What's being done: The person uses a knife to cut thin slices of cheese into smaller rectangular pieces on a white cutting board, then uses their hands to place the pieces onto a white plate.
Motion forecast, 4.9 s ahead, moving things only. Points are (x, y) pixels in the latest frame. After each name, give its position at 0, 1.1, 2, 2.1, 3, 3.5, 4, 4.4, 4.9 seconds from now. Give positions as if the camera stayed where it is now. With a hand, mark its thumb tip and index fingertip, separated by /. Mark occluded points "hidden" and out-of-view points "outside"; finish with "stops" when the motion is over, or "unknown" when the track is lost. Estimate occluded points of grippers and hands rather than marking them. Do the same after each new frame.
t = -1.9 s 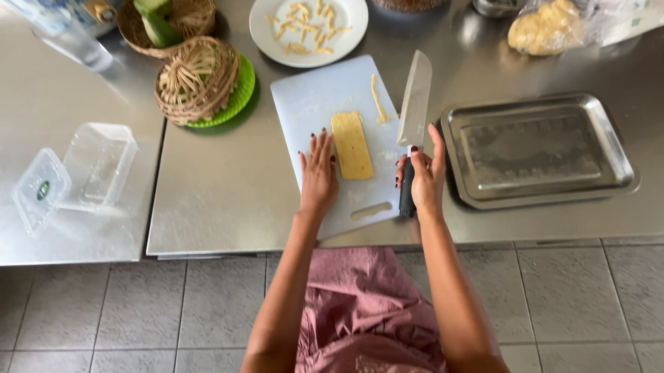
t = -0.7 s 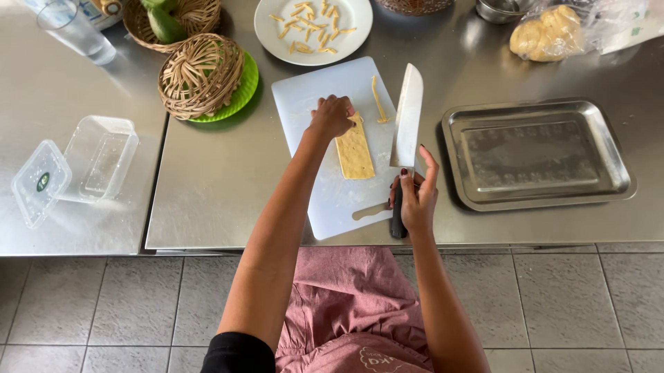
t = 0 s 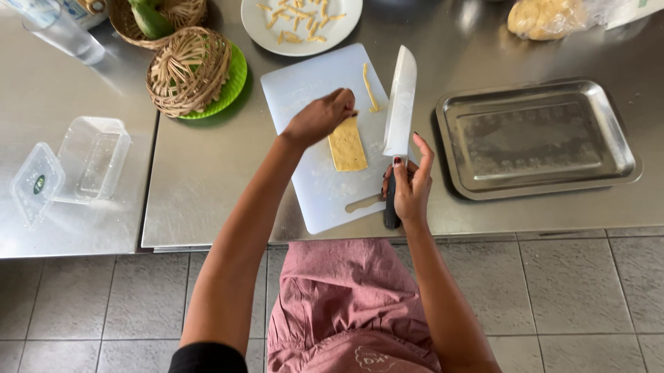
large knife with black handle: (397, 130) (408, 116) (387, 143) (379, 141) (404, 145) (386, 137) (382, 141) (385, 137) (392, 155)
yellow cheese slice: (347, 142) (340, 156) (341, 152) (341, 152) (347, 150) stops
left hand: (355, 113)/(346, 105) (304, 153)/(293, 143) (369, 160)/(365, 131) (368, 156)/(362, 129) (372, 131)/(371, 122) (368, 157)/(361, 129) (376, 167)/(369, 138) (375, 167)/(371, 139) (372, 168)/(362, 139)
right hand: (398, 159)/(412, 136) (407, 146)/(427, 123) (396, 176)/(399, 145) (391, 176)/(390, 144) (409, 173)/(413, 143) (398, 175)/(396, 143) (393, 187)/(392, 154) (397, 169)/(395, 140) (407, 197)/(404, 165)

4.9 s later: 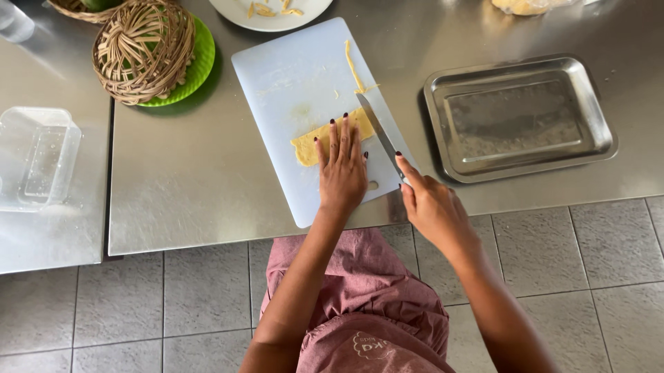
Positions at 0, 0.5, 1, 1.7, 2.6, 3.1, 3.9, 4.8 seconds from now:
large knife with black handle: (388, 145) (379, 136) (381, 138) (400, 126) (379, 133) (376, 135) (367, 120) (371, 125)
white cutting board: (323, 120) (323, 120) (323, 120) (328, 110) (327, 104) stops
yellow cheese slice: (333, 137) (333, 137) (333, 137) (335, 126) (332, 121) stops
left hand: (363, 157)/(352, 125) (360, 157)/(350, 124) (362, 156)/(353, 124) (357, 147)/(358, 115) (357, 142)/(356, 112) stops
right hand: (405, 189)/(401, 156) (390, 179)/(390, 145) (393, 176)/(391, 143) (408, 157)/(413, 122) (386, 167)/(386, 137) (384, 170)/(384, 141) (377, 165)/(376, 131) (375, 171)/(379, 139)

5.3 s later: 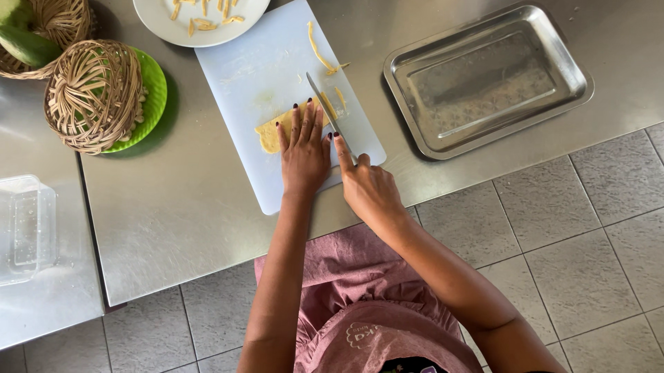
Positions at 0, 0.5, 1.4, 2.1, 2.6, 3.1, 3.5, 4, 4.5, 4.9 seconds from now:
large knife with black handle: (332, 121) (343, 118) (335, 121) (336, 128) (300, 147) (299, 148) (295, 150) (286, 153) (290, 151) (290, 149)
left hand: (327, 138)/(317, 106) (327, 141)/(317, 111) (327, 140)/(317, 109) (296, 151)/(273, 123) (294, 158)/(276, 133) (277, 161)/(266, 140) (276, 161)/(263, 138) (275, 164)/(263, 141) (278, 166)/(267, 138) (279, 166)/(271, 134)
right hand: (353, 172)/(344, 134) (355, 162)/(354, 127) (350, 168)/(347, 133) (352, 169)/(348, 132) (320, 184)/(313, 150) (319, 186)/(313, 152) (316, 188)/(312, 154) (306, 192)/(300, 159) stops

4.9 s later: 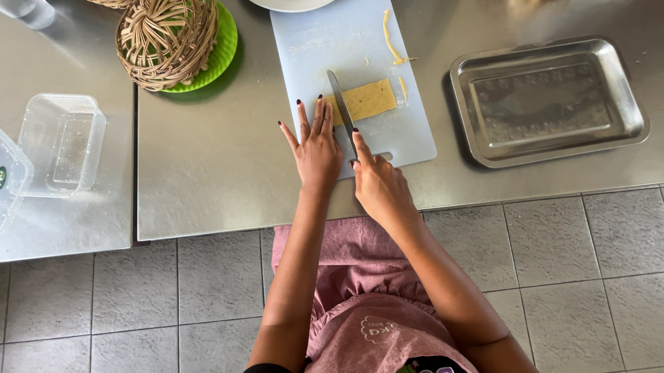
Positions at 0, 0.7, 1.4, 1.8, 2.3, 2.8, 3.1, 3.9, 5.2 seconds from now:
large knife with black handle: (348, 120) (350, 118) (351, 119) (352, 119) (352, 118) (381, 116) (379, 113) (371, 102) (412, 119)
left hand: (325, 136)/(325, 103) (326, 134)/(324, 103) (328, 132)/(325, 103) (326, 131)/(312, 99) (335, 134)/(330, 105) (376, 145)/(361, 110) (360, 142)/(352, 110) (360, 140)/(353, 106) (346, 111)/(337, 80)
right hand: (355, 166)/(359, 131) (359, 165)/(362, 130) (358, 165)/(363, 130) (358, 167)/(363, 131) (359, 163)/(363, 126) (389, 155)/(391, 121) (389, 156)/(390, 124) (378, 143)/(382, 103) (411, 145)/(432, 107)

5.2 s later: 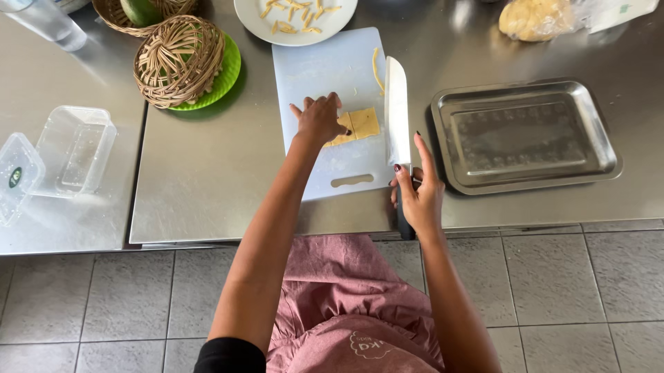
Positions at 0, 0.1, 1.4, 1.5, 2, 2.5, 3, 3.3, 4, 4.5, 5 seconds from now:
large knife with black handle: (398, 143) (399, 142) (402, 141) (403, 142) (390, 153) (371, 156) (351, 143) (351, 143) (366, 143) (355, 144) (355, 142)
yellow cheese slice: (344, 127) (344, 127) (321, 135) (323, 132) (334, 134) stops
square yellow cheese piece: (341, 126) (342, 125) (345, 80) stops
left hand: (344, 136)/(336, 108) (343, 135)/(338, 114) (319, 136)/(316, 119) (324, 133)/(320, 115) (315, 136)/(306, 117) (334, 152)/(331, 126) (340, 162)/(333, 133) (341, 162)/(333, 133) (332, 144)/(342, 121) (343, 162)/(339, 132) (342, 160)/(337, 131)
right hand: (397, 167)/(416, 133) (396, 167)/(415, 135) (399, 166)/(421, 140) (399, 165)/(421, 140) (391, 170)/(410, 141) (375, 178)/(378, 153) (360, 182)/(361, 155) (362, 185)/(361, 158) (373, 182)/(376, 153) (358, 187)/(362, 162) (352, 187)/(362, 157)

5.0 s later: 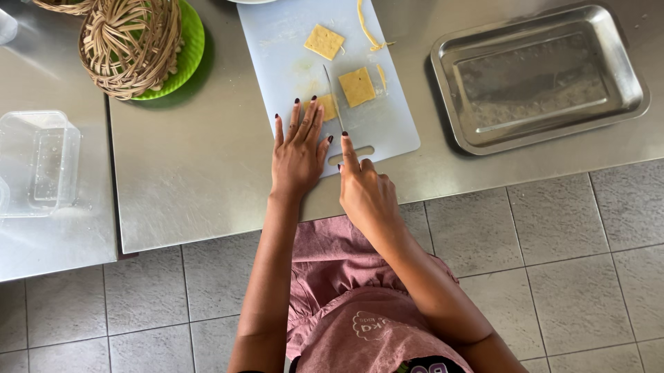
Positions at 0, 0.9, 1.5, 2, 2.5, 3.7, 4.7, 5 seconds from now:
large knife with black handle: (339, 118) (341, 122) (333, 120) (327, 120) (336, 122) (326, 110) (329, 116) (321, 115)
right hand: (342, 170)/(349, 134) (347, 173)/(351, 136) (343, 163)/(345, 130) (341, 173)/(338, 136) (345, 166)/(347, 133) (336, 158)/(336, 122) (339, 158)/(339, 125) (333, 165)/(330, 126)

